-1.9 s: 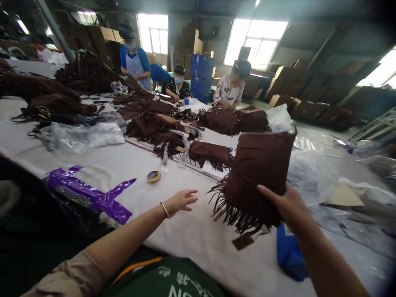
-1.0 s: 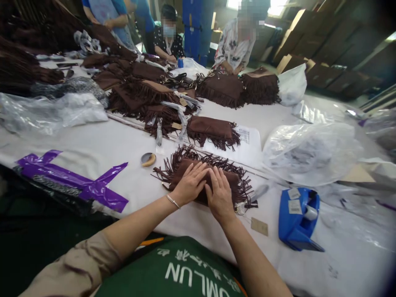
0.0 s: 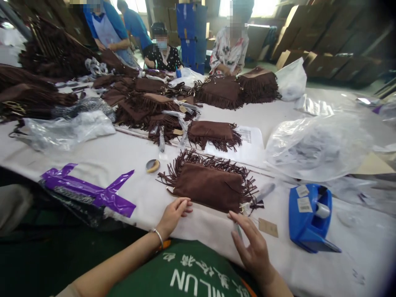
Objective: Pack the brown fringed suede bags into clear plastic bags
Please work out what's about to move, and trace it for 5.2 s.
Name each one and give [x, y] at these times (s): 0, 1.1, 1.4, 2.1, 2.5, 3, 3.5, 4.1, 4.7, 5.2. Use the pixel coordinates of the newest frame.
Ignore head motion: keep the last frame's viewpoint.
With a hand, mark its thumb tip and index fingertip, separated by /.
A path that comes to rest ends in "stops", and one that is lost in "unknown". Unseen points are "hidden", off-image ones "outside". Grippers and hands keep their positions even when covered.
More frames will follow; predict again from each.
brown fringed suede bag: [209, 185] [250, 146] [243, 165] [224, 191] [224, 196] [224, 194] [226, 192] [226, 196] [224, 194] [228, 197]
left hand: [187, 201]/[190, 201] [184, 161]/[192, 159] [196, 157]/[199, 159] [193, 188]/[190, 188] [181, 205]/[181, 197] [167, 190]/[170, 186] [166, 200]/[166, 197] [169, 182]/[168, 184] [169, 179]/[169, 181] [173, 214]/[171, 208]
right hand: [230, 231]/[229, 212] [262, 150]/[267, 139] [264, 162]/[261, 153] [235, 205]/[238, 199] [233, 228]/[225, 230] [191, 202]/[191, 194] [200, 182]/[200, 178] [175, 202]/[174, 189] unknown

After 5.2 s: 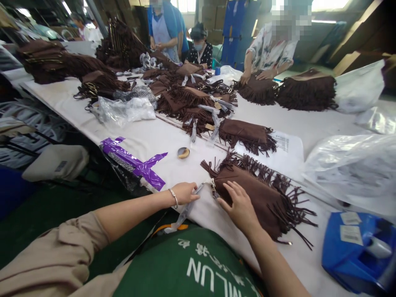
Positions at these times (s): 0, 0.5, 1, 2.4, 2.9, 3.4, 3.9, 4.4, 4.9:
left hand: [199, 197]/[197, 192] [218, 204]/[214, 212] [222, 200]/[214, 209] [224, 169]/[228, 169] [224, 168]/[228, 164] [245, 193]/[249, 181] [253, 201]/[261, 189] [264, 222]/[278, 223] [258, 227]/[275, 230]
right hand: [224, 199]/[227, 187] [233, 197]/[231, 195] [219, 210]/[223, 190] [243, 214]/[228, 193] [236, 217]/[224, 196] [282, 216]/[290, 203] [318, 242]/[317, 230] [304, 248]/[286, 236] [339, 234]/[311, 212]

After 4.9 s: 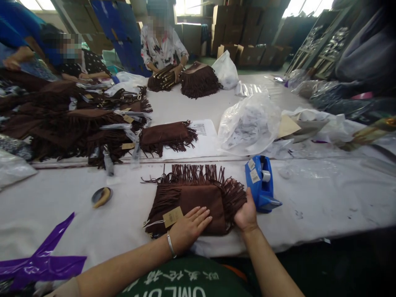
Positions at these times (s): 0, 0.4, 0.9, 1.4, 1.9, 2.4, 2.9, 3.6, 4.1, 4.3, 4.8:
brown fringed suede bag: [192, 205] [181, 202] [179, 204] [178, 194] [169, 194] [164, 217] [170, 214] [179, 189] stops
left hand: [201, 227]/[213, 219] [204, 237]/[209, 241] [147, 185]/[153, 192] [176, 166]/[179, 176] [171, 220]/[182, 206] [134, 196]/[140, 196] [101, 197]/[102, 203] [152, 164]/[156, 160] [180, 154]/[179, 155] [179, 148]/[179, 150] [191, 163]/[188, 163]
right hand: [245, 189]/[229, 182] [196, 214]/[193, 200] [226, 183]/[218, 187] [198, 167]/[192, 175] [193, 218]/[184, 209] [179, 200]/[175, 187] [172, 215]/[166, 199] [170, 213]/[168, 195] [170, 215]/[169, 196] [171, 215]/[168, 197] [200, 165]/[197, 165]

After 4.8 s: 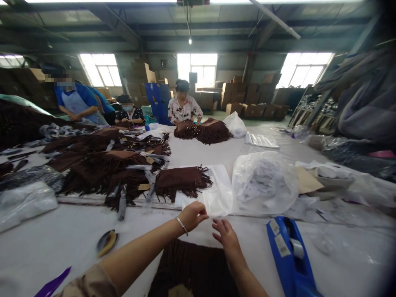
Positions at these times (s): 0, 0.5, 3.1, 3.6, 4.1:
brown fringed suede bag: [195, 271] [195, 271] outside outside outside
clear plastic bag with barcode: [213, 194] [230, 208] [204, 295] outside [213, 289]
left hand: [207, 217]/[204, 217] [202, 213]/[205, 212] outside outside [109, 286]/[122, 287]
right hand: [218, 223]/[214, 221] [213, 242]/[210, 249] outside unknown

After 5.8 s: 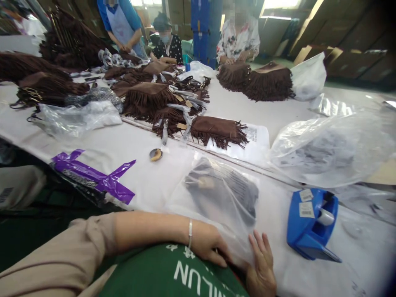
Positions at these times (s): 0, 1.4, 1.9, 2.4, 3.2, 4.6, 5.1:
clear plastic bag with barcode: [218, 202] [219, 185] [219, 185] [219, 185] [218, 199] [219, 201] [220, 204]
small white desiccant packet: hidden hidden [321, 151] [279, 170] [234, 217] hidden hidden
right hand: [254, 260]/[252, 239] [302, 147]/[304, 151] [330, 142]/[330, 147] [289, 159]/[288, 157] [244, 213]/[239, 205] [218, 206]/[214, 190] [233, 237]/[222, 220]

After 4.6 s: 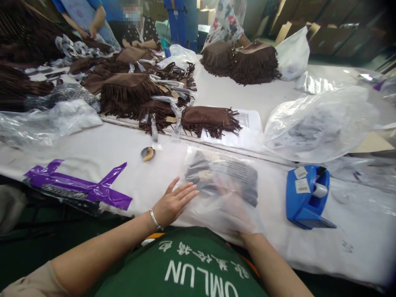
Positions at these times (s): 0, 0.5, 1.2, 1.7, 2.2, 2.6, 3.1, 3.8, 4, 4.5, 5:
brown fringed suede bag: [222, 178] [222, 181] [221, 180] [220, 180] [212, 161] [214, 165] stops
clear plastic bag with barcode: [220, 191] [220, 193] [220, 190] [218, 191] [213, 175] [214, 179] stops
left hand: [184, 202]/[198, 196] [174, 207]/[195, 202] [180, 204]/[184, 194] [194, 193]/[193, 196] [245, 208]/[240, 206] [206, 195]/[215, 190] [193, 200]/[206, 196] [205, 209]/[208, 200] [206, 203]/[205, 201] [209, 196]/[209, 198] [209, 200]/[209, 200]
right hand: [220, 196]/[214, 182] [238, 223]/[226, 209] [211, 196]/[211, 176] [209, 198]/[213, 178] unknown

